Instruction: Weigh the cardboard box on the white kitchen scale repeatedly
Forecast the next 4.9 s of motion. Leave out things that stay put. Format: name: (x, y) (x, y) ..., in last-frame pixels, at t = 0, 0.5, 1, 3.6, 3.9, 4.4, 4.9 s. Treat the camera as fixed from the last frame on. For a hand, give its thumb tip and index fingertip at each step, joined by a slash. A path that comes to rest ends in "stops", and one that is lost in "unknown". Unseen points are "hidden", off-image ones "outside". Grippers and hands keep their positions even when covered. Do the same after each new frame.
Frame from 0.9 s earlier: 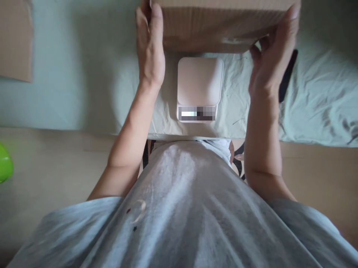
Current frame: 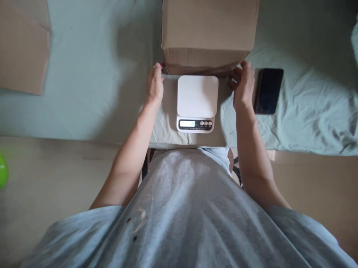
brown cardboard box: (209, 31) (213, 26) (218, 57) (205, 40) (212, 37) (214, 66) (210, 66)
left hand: (152, 65)/(161, 65) (156, 39)/(162, 30) (160, 92)/(158, 79) (151, 52)/(156, 50) (149, 46)/(152, 29) (162, 97)/(158, 85) (142, 97)/(154, 90)
right hand: (250, 63)/(240, 59) (268, 41)/(252, 34) (270, 103)/(256, 91) (254, 49)/(238, 47) (274, 36)/(254, 31) (260, 106)/(250, 94) (271, 102)/(242, 101)

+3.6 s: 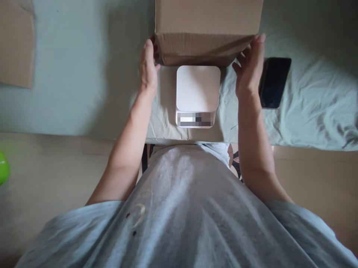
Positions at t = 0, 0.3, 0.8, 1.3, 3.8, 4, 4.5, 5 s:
brown cardboard box: (207, 24) (215, 20) (216, 54) (212, 55) (218, 26) (215, 42) (212, 56) (210, 57)
left hand: (147, 39)/(152, 37) (144, 31)/(148, 10) (160, 88)/(155, 76) (138, 89)/(151, 82) unknown
right hand: (262, 34)/(243, 33) (286, 16)/(263, 11) (266, 99)/(255, 85) (277, 95)/(245, 93) (304, 12)/outside (302, 61)/(269, 49) (277, 92)/(255, 78) (259, 96)/(241, 91)

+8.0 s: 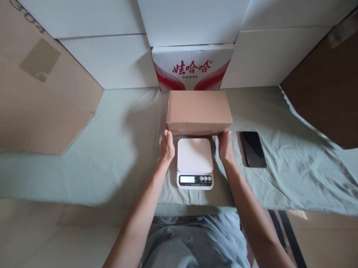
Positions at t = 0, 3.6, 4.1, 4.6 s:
brown cardboard box: (199, 112) (195, 114) (197, 126) (199, 139)
left hand: (167, 131)/(173, 127) (166, 135)/(168, 125) (156, 162)/(161, 145) (162, 175)/(165, 158)
right hand: (232, 132)/(220, 121) (226, 134)/(216, 123) (242, 165)/(225, 145) (238, 178)/(226, 158)

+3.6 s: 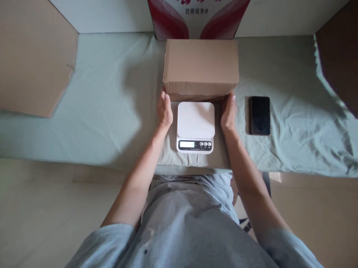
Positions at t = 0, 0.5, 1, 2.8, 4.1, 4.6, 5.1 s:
brown cardboard box: (201, 69) (204, 79) (204, 99) (200, 67) (207, 54) (208, 89) (204, 98)
left hand: (165, 96)/(168, 86) (155, 123)/(159, 105) (162, 138)/(164, 121) (163, 93)/(165, 84) (154, 82)/(166, 72) (157, 131)/(163, 117) unknown
right hand: (236, 95)/(226, 83) (252, 126)/(235, 106) (242, 142)/(232, 123) (236, 94)/(223, 85) (249, 88)/(236, 74) (254, 137)/(239, 114) (246, 138)/(239, 119)

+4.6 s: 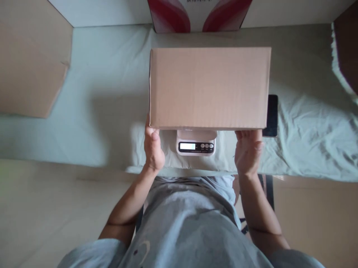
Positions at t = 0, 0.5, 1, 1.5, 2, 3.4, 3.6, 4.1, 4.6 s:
brown cardboard box: (209, 89) (205, 97) stops
right hand: (260, 142)/(243, 115) (251, 142)/(244, 120) (254, 122)/(284, 109) (250, 125)/(271, 111) (266, 135)/(276, 124) (266, 142)/(262, 130) (267, 145)/(260, 136) (266, 140)/(265, 126) (261, 141)/(256, 131)

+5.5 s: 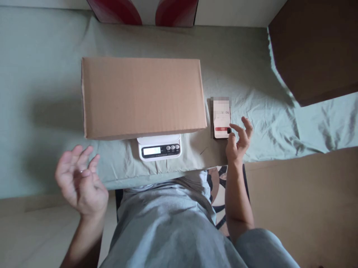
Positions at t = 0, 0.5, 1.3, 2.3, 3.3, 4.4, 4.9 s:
brown cardboard box: (143, 98) (143, 98) (143, 98) (146, 95) (153, 57) (158, 62) (148, 94)
left hand: (99, 172)/(68, 153) (98, 173)/(68, 154) (97, 170)/(68, 151) (85, 160)/(87, 138) (102, 92)/(111, 79) unknown
right hand: (233, 135)/(229, 127) (233, 135)/(236, 123) (220, 129)/(236, 116) (209, 143)/(203, 122) (197, 88)/(192, 75) (224, 114)/(206, 82) (218, 136)/(199, 110)

